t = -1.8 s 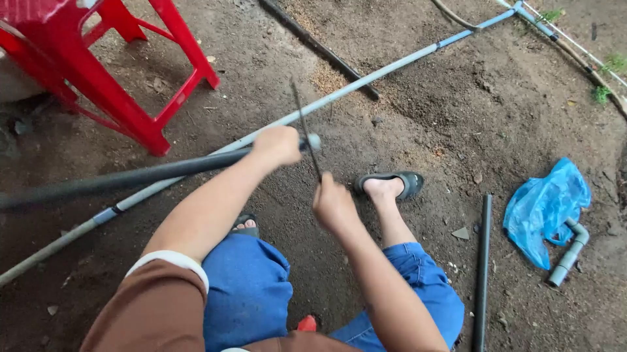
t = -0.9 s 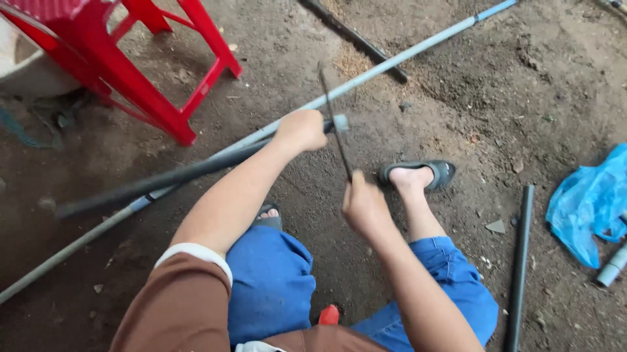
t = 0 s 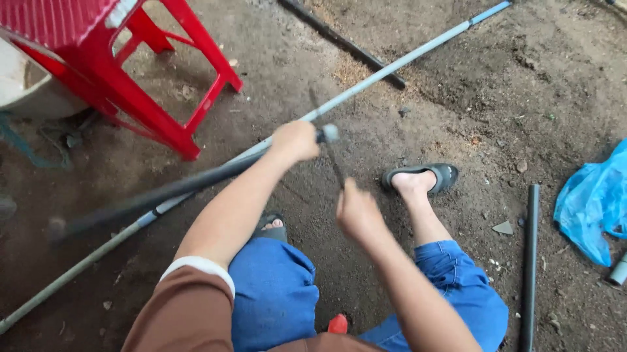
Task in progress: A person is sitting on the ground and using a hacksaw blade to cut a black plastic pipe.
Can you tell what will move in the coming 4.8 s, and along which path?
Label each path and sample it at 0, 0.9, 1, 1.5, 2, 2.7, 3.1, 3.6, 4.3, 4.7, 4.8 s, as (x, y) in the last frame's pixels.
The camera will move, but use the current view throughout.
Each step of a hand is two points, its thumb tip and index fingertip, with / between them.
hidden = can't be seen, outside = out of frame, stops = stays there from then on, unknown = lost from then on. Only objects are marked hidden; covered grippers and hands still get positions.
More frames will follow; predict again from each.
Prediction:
black plastic pipe with grey end: (194, 183) (197, 193) (196, 197) (201, 182) (199, 186) (195, 207) (196, 207) (191, 217) (208, 188) (202, 185) (208, 180)
hacksaw blade: (328, 145) (331, 152) (331, 154) (341, 165) (333, 131) (324, 151) (325, 157) (327, 163) (338, 139) stops
left hand: (309, 147)/(304, 147) (312, 154)/(306, 150) (312, 158)/(307, 155) (322, 169)/(316, 165) (321, 164)/(316, 161) (309, 163)/(302, 161) (309, 160)/(303, 155) (306, 153)/(299, 151) (320, 170)/(315, 168) stops
right hand: (343, 195)/(343, 198) (345, 211)/(345, 216) (347, 211)/(348, 213) (346, 194)/(347, 197) (345, 190)/(348, 193) (345, 210)/(345, 213) (344, 215)/(342, 217) (345, 225)/(345, 226) (347, 202)/(347, 204) (346, 198)/(345, 202) (347, 197)/(345, 200)

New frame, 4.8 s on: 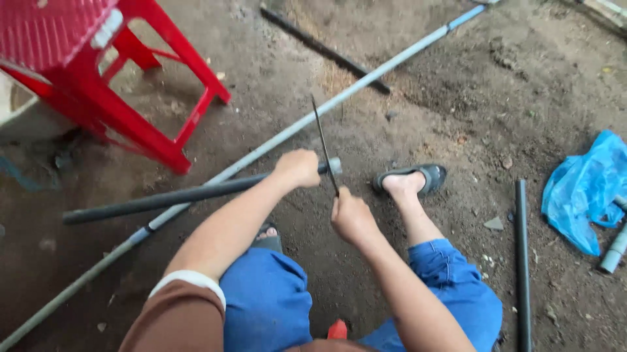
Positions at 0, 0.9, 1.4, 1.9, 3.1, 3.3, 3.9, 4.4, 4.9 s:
black plastic pipe with grey end: (202, 193) (185, 206) (184, 218) (183, 228) (182, 212) (209, 209) (299, 201) (358, 169) (281, 180)
hacksaw blade: (325, 148) (319, 172) (314, 164) (322, 170) (317, 181) (323, 190) (421, 123) (399, 98) (421, 97)
left hand: (309, 176)/(307, 178) (289, 154)/(286, 154) (294, 159)/(289, 157) (296, 163)/(293, 165) (281, 153)/(280, 150) (284, 162)/(285, 163) (349, 164)/(335, 171) (360, 188)/(354, 183) (365, 187)/(366, 184)
right hand: (340, 201)/(338, 205) (338, 227)/(340, 224) (336, 217)/(335, 217) (335, 199)/(334, 202) (339, 230)/(343, 228) (346, 247)/(344, 239) (395, 196)/(392, 193) (358, 175)/(375, 157) (377, 177)/(383, 165)

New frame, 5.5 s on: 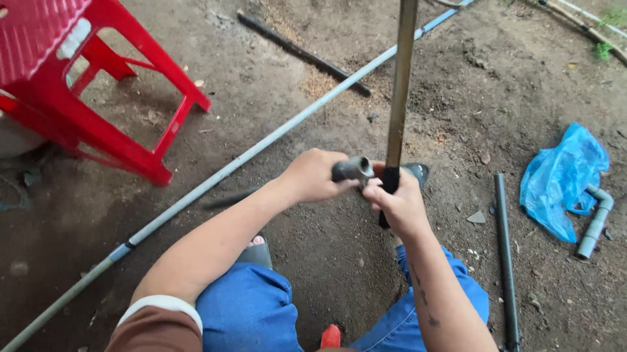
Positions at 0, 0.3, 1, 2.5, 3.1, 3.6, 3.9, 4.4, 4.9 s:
black plastic pipe with grey end: (250, 195) (292, 182) (289, 164) (261, 173) (189, 209) (167, 216) (154, 197) (152, 210) (141, 228)
hacksaw blade: (400, 100) (404, 160) (374, 183) (371, 179) (324, 157) (301, 149) (303, 155) (300, 157) (300, 191)
left hand: (349, 182)/(341, 178) (332, 144)/(320, 151) (287, 106)/(278, 106) (292, 101)/(284, 104) (298, 152)/(287, 154) (292, 162)/(283, 166) (290, 171)/(281, 168) (287, 179)/(283, 176) (270, 171)/(267, 171)
right hand: (362, 189)/(371, 168) (375, 202)/(377, 194) (368, 224)/(366, 211) (368, 227)/(362, 209) (346, 228)/(344, 206) (325, 206)/(325, 199) (321, 213)/(322, 211) (317, 209)/(320, 209) (316, 232)/(315, 231)

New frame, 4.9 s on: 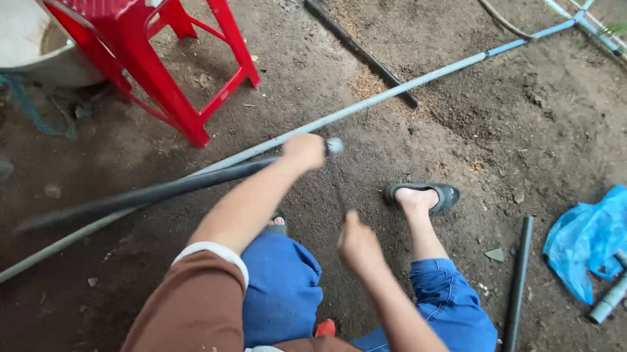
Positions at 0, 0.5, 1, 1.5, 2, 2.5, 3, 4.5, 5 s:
black plastic pipe with grey end: (181, 186) (178, 188) (186, 179) (201, 161) (197, 172) (194, 162) (211, 172) (318, 122) (317, 142)
hacksaw blade: (338, 184) (329, 174) (334, 167) (344, 135) (337, 156) (348, 133) (341, 155) hidden (348, 170)
left hand: (312, 158)/(308, 158) (304, 157)/(303, 155) (312, 158)/(308, 157) (327, 145)/(322, 142) (314, 130)/(309, 128) (330, 147)/(328, 146) (320, 131)/(314, 126) (312, 132)/(303, 128) (313, 148)/(304, 143)
right hand: (346, 228)/(345, 227) (337, 229)/(341, 227) (342, 218)/(342, 220) (354, 191)/(354, 190) (348, 217)/(349, 214) (355, 191)/(356, 194) (355, 219)/(353, 221) (354, 230)/(358, 224) (349, 213)/(352, 206)

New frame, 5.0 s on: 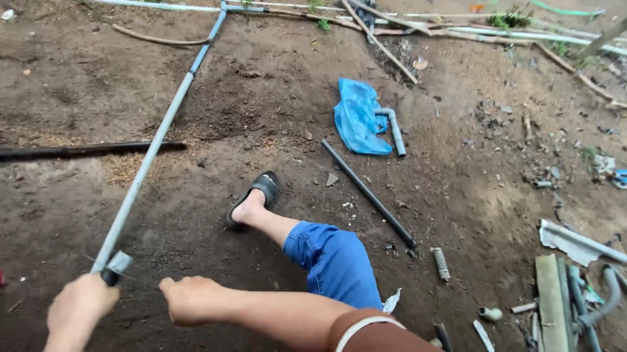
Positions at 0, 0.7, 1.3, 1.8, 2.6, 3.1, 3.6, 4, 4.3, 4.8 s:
black plastic pipe with grey end: (110, 277) (129, 278) outside outside outside outside outside outside outside outside
hacksaw blade: (137, 281) hidden hidden (131, 252) (132, 264) (112, 248) (119, 260) (150, 257) (158, 270) (122, 253)
left hand: (110, 287)/(99, 291) (126, 292)/(115, 294) (116, 291)/(115, 292) (98, 265)/(95, 270) (98, 277)/(97, 278) (99, 273)/(100, 274) (88, 278)/(85, 279) (120, 274)/(117, 274) (115, 278)/(113, 281) (104, 272)/(99, 271)
right hand: (177, 308)/(179, 298) (183, 314)/(185, 298) (198, 298)/(199, 289) (186, 285)/(184, 270) (179, 286)/(177, 269) (175, 283)/(180, 277) (181, 291)/(180, 274) (180, 279)/(185, 270) (193, 289)/(190, 271) (180, 288)/(186, 285)

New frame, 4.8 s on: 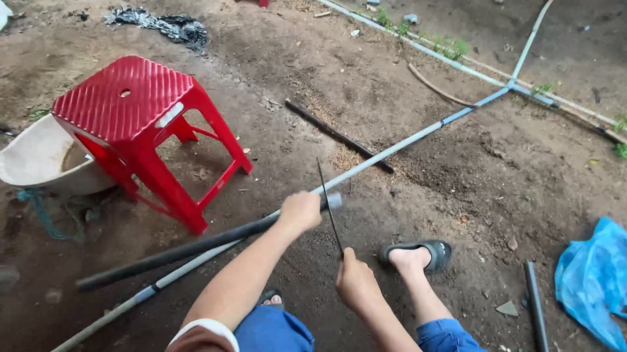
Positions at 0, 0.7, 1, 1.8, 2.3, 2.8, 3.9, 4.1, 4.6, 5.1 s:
black plastic pipe with grey end: (209, 243) (220, 242) (207, 263) (267, 230) (330, 192) (302, 242) (240, 252) (334, 184) (296, 251) (240, 238)
hacksaw blade: (330, 210) (336, 201) (325, 212) (339, 218) (346, 221) (358, 237) (429, 219) (433, 216) (427, 219) (386, 229)
left hand: (312, 213)/(309, 209) (320, 225)/(318, 223) (299, 207)/(299, 206) (324, 193)/(326, 201) (355, 202)/(348, 201) (324, 223)/(340, 232) (340, 189)/(333, 180) (343, 183)/(337, 182) (357, 192)/(351, 192) (344, 194)/(327, 182)
right hand: (343, 265)/(345, 266) (345, 253)/(348, 255) (348, 268)/(350, 265) (351, 284)/(347, 276) (374, 302)/(369, 290) (405, 312)/(388, 299) (420, 307)/(402, 295) (421, 304)/(402, 293) (422, 302)/(404, 282) (401, 305)/(387, 289)

